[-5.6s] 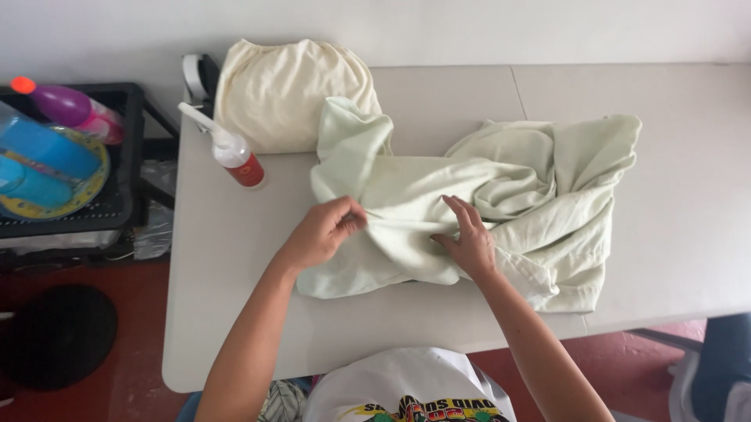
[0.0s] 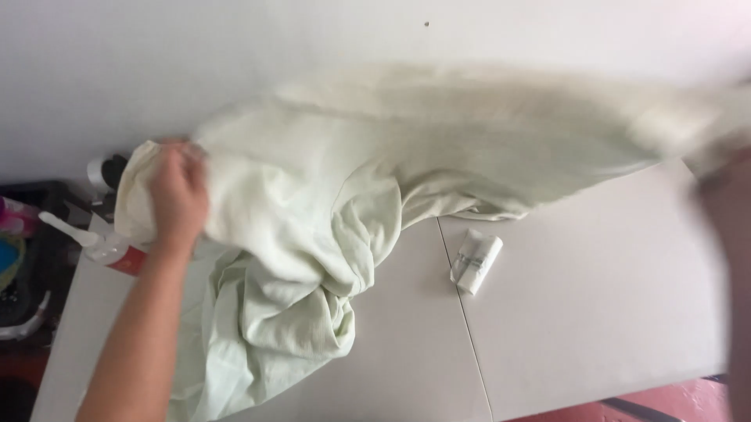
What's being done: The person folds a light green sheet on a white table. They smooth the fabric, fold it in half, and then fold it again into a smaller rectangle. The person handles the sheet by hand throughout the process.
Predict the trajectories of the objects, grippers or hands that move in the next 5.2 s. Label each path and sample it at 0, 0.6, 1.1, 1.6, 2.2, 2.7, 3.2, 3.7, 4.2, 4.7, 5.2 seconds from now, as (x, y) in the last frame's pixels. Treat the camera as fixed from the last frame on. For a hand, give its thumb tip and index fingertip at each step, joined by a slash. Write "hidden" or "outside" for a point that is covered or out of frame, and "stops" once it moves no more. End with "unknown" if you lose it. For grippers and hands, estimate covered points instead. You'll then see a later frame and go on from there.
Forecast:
light green sheet: (352, 199) (353, 252) (360, 262) (366, 254) (379, 251) (372, 253) (367, 256) (371, 253) (373, 239) (366, 220) (347, 229)
left hand: (195, 159)/(194, 156) (294, 279)/(298, 282) (465, 299)/(460, 268) (446, 281)/(449, 279) (468, 293)/(461, 285) (363, 281)/(360, 262) (297, 252)/(284, 254) (275, 260)/(263, 268) (241, 249)/(224, 253) (139, 257)/(128, 252) unknown
right hand: (715, 164)/(717, 148) (532, 256)/(542, 247) (444, 257)/(440, 261) (473, 296)/(482, 286) (469, 312)/(480, 279) (507, 260)/(509, 246) (486, 259)/(485, 247) (524, 260)/(518, 252) (544, 207)/(560, 195) (554, 181)/(565, 159) (573, 124)/(562, 112)

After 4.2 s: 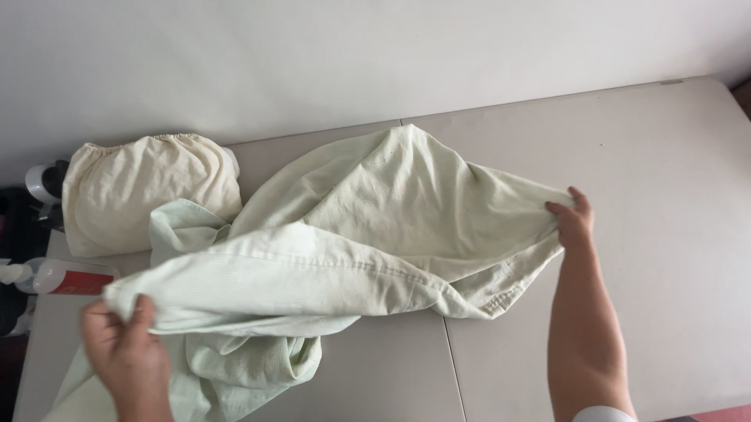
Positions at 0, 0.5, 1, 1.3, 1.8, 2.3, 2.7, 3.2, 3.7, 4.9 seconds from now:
light green sheet: (323, 264) (306, 249) (297, 248) (301, 235) (296, 270) (297, 267) (273, 295) (216, 343) (149, 376) (226, 305)
roll of white plastic bags: (462, 282) (462, 282) (462, 282) (462, 282) (462, 282) (489, 296) (558, 319) (550, 348) (550, 348) hidden
left hand: (143, 301)/(122, 308) (36, 311)/(28, 303) unknown
right hand: (548, 203)/(570, 186) (555, 179)/(574, 148) (582, 106)/(567, 91) (590, 64)/(565, 58) (475, 210)/(488, 179) (488, 292)/(514, 285) (532, 333)/(587, 316) (330, 378)/(325, 332) outside/(228, 413) outside

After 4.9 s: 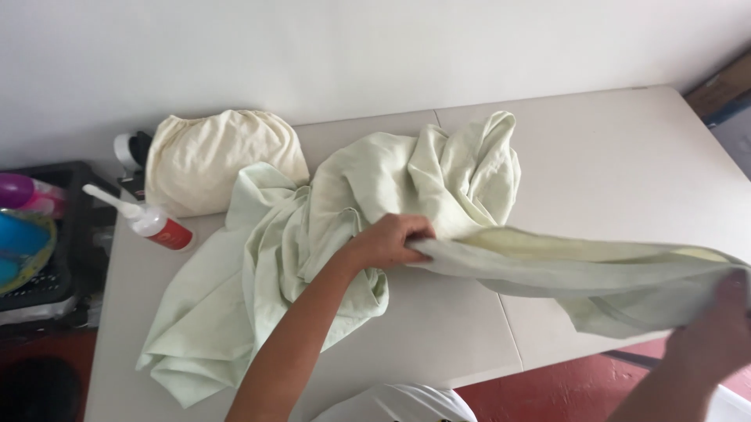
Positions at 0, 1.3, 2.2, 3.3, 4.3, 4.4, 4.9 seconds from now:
light green sheet: (352, 217) (369, 205) (376, 206) (380, 237) (375, 239) (373, 240) (381, 239)
left hand: (426, 264)/(427, 246) (397, 247)/(387, 244) (401, 249)/(392, 230) (421, 308)/(414, 292) (340, 226)/(337, 220) (335, 226)/(328, 222) (384, 222)/(369, 229)
right hand: (731, 276)/(727, 278) (655, 238)/(665, 234) (668, 219)/(672, 211) (664, 239)/(673, 230) (631, 255)/(620, 235) (621, 261)/(610, 239) (602, 257)/(595, 220)

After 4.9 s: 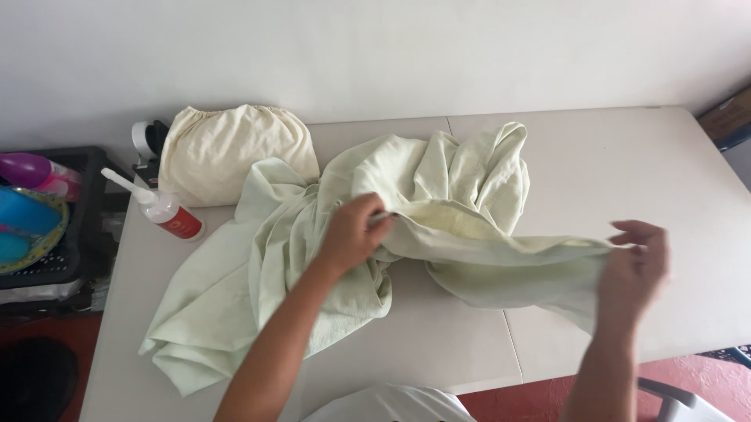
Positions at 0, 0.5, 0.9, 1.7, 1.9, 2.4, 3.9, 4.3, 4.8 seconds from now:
light green sheet: (393, 234) (355, 235) (374, 225) (360, 244) (363, 243) (354, 232) (381, 246) (369, 239) (367, 247)
left hand: (398, 217)/(382, 224) (455, 248)/(466, 242) (400, 248)/(406, 246) (445, 279)/(443, 268) (414, 273)/(420, 265) (392, 251)/(396, 247) (352, 260)/(366, 250) (414, 274)/(417, 266) (402, 279)/(419, 277)
right hand: (614, 266)/(610, 229) (527, 266)/(529, 257) (590, 253)/(604, 250) (486, 267)/(481, 254) (502, 262)/(501, 254) (491, 293)/(479, 286) (635, 253)/(638, 247) (439, 283)/(444, 249) (466, 267)/(453, 269)

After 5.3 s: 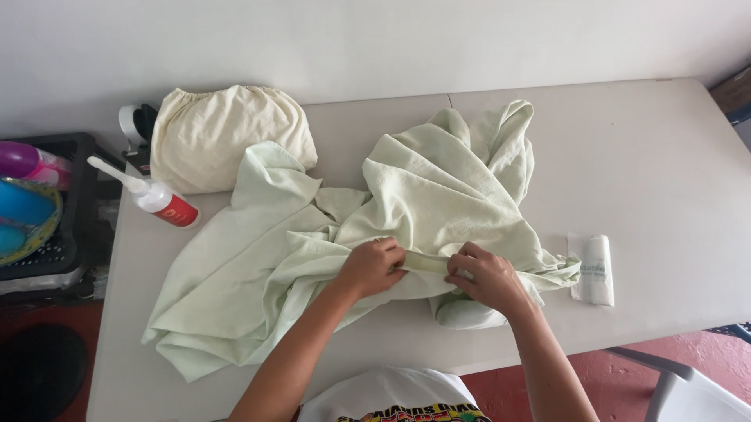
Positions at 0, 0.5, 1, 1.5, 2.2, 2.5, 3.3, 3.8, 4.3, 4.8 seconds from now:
light green sheet: (370, 229) (370, 227) (378, 225) (368, 237) (401, 240) (410, 233) (384, 228) (381, 227) (386, 230) (388, 229)
left hand: (402, 274)/(396, 266) (393, 256)/(379, 261) (401, 256)/(383, 254) (390, 275)/(380, 275) (293, 259)/(291, 261) (334, 274)/(333, 271) (354, 290)/(366, 264) (341, 297)/(342, 285) (353, 288)/(346, 273) (341, 285)/(342, 272)
right hand: (449, 282)/(451, 274) (441, 278)/(451, 274) (459, 268)/(453, 268) (538, 236)/(527, 220) unknown

